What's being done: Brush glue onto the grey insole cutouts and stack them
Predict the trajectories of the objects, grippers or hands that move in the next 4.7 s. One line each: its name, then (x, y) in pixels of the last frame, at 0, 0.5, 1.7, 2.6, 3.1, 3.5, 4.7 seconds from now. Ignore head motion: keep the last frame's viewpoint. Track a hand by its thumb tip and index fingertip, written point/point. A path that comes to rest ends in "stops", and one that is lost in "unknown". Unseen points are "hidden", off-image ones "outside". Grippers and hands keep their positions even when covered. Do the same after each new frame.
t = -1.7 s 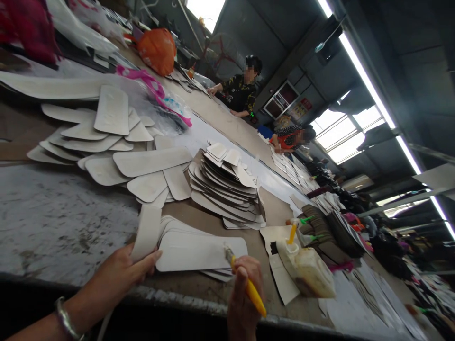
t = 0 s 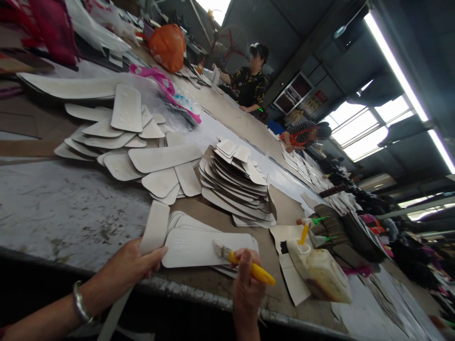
yellow-handled glue brush: (244, 263) (239, 268) (191, 283) (202, 245) (205, 233) (200, 231) (257, 251)
long grey strips: (154, 232) (155, 231) (138, 269) (149, 230) (161, 222) (164, 220) hidden
single grey strip: hidden hidden (169, 245) (193, 251) (202, 253) (199, 249) (211, 243)
left hand: (170, 248)/(155, 266) (173, 246)/(157, 261) (166, 273)/(162, 291) (161, 242)/(155, 250) (165, 242)/(166, 242) (164, 241)/(169, 240) unknown
right hand: (246, 255)/(237, 262) (246, 256)/(235, 262) (176, 265)/(178, 272) unknown

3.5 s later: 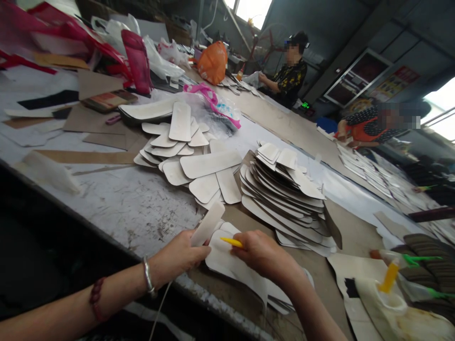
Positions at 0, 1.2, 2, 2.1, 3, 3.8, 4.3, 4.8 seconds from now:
yellow-handled glue brush: (240, 245) (314, 289) (300, 274) (298, 272) (302, 273) (313, 279) (303, 284) (315, 293)
single grey strip: (240, 267) (252, 261) (247, 258) (246, 258) (249, 261) stops
right hand: (234, 252)/(236, 257) (295, 284)/(299, 297) (293, 276)/(294, 279) (291, 275)/(293, 280) (294, 276)/(295, 283) (310, 278)/(301, 272) (298, 281)/(294, 281) (297, 293)/(300, 285)

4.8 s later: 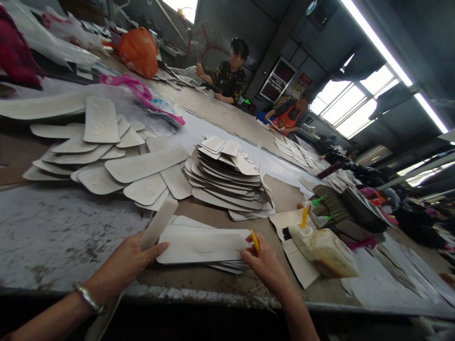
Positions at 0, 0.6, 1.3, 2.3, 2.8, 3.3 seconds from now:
yellow-handled glue brush: (257, 245) (255, 242) (263, 245) (259, 245) (282, 256) (297, 272)
grey insole cutout: (205, 245) (205, 245) (205, 245) (207, 251) (206, 259) (195, 261)
long grey strips: (157, 226) (157, 225) (160, 225) (159, 229) (141, 236) (136, 242)
single grey strip: (205, 242) (203, 241) (207, 242) (208, 247) (204, 246) (194, 253)
left hand: (171, 241)/(163, 243) (173, 239)/(166, 240) (174, 238)/(165, 243) (164, 245)/(169, 238) (161, 249)/(155, 256) (159, 257)/(139, 269)
right hand: (245, 251)/(247, 244) (250, 241)/(249, 243) (260, 244)/(255, 242) (255, 243)/(249, 239) (271, 240)/(258, 247) (297, 248)/(282, 253)

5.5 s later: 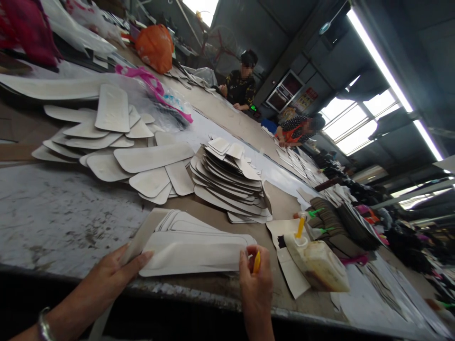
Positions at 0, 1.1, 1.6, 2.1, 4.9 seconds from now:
yellow-handled glue brush: (257, 264) (253, 268) (247, 274) (247, 269) (270, 278)
grey insole cutout: (196, 254) (194, 254) (193, 254) (192, 254) (204, 265)
long grey strips: (141, 239) hidden (138, 235) (139, 236) (131, 233)
single grey strip: (196, 252) (194, 252) (193, 252) (192, 252) (204, 263)
right hand: (245, 250)/(248, 251) (248, 260)/(245, 256) (236, 257)/(236, 250) (242, 258)/(236, 254) (254, 263)/(250, 263)

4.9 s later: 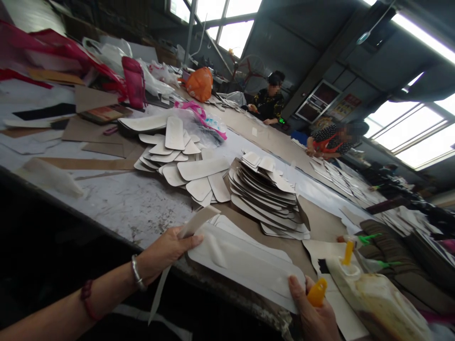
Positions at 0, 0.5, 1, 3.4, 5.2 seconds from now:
yellow-handled glue brush: (313, 297) (315, 304) (266, 303) (309, 309) hidden
grey insole cutout: (245, 266) (247, 267) hidden (241, 268) (224, 256)
long grey strips: (193, 225) (194, 221) hidden (192, 224) (179, 214)
single grey strip: (245, 264) (247, 265) hidden (241, 265) (225, 254)
right hand: (294, 276)/(289, 278) (291, 275)/(286, 278) (254, 273)/(257, 257) (289, 277)/(284, 276) unknown

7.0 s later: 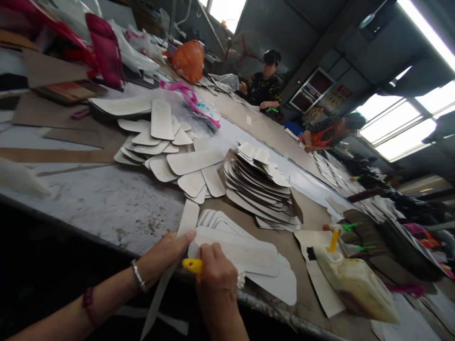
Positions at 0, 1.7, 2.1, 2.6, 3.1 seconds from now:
yellow-handled glue brush: (212, 272) (206, 279) (207, 282) (275, 275) (275, 264)
grey insole cutout: (236, 253) (235, 252) (234, 252) (226, 252) (228, 252)
single grey strip: (236, 252) (235, 251) (234, 251) (226, 252) (227, 251)
left hand: (204, 235)/(199, 248) (197, 231)/(195, 253) (203, 242)/(199, 253) (203, 242)/(199, 253) (206, 244)/(199, 251)
right hand: (210, 255)/(204, 256) (198, 260)/(194, 251) (199, 262)/(194, 254) (276, 266)/(271, 260) (274, 261)/(270, 264)

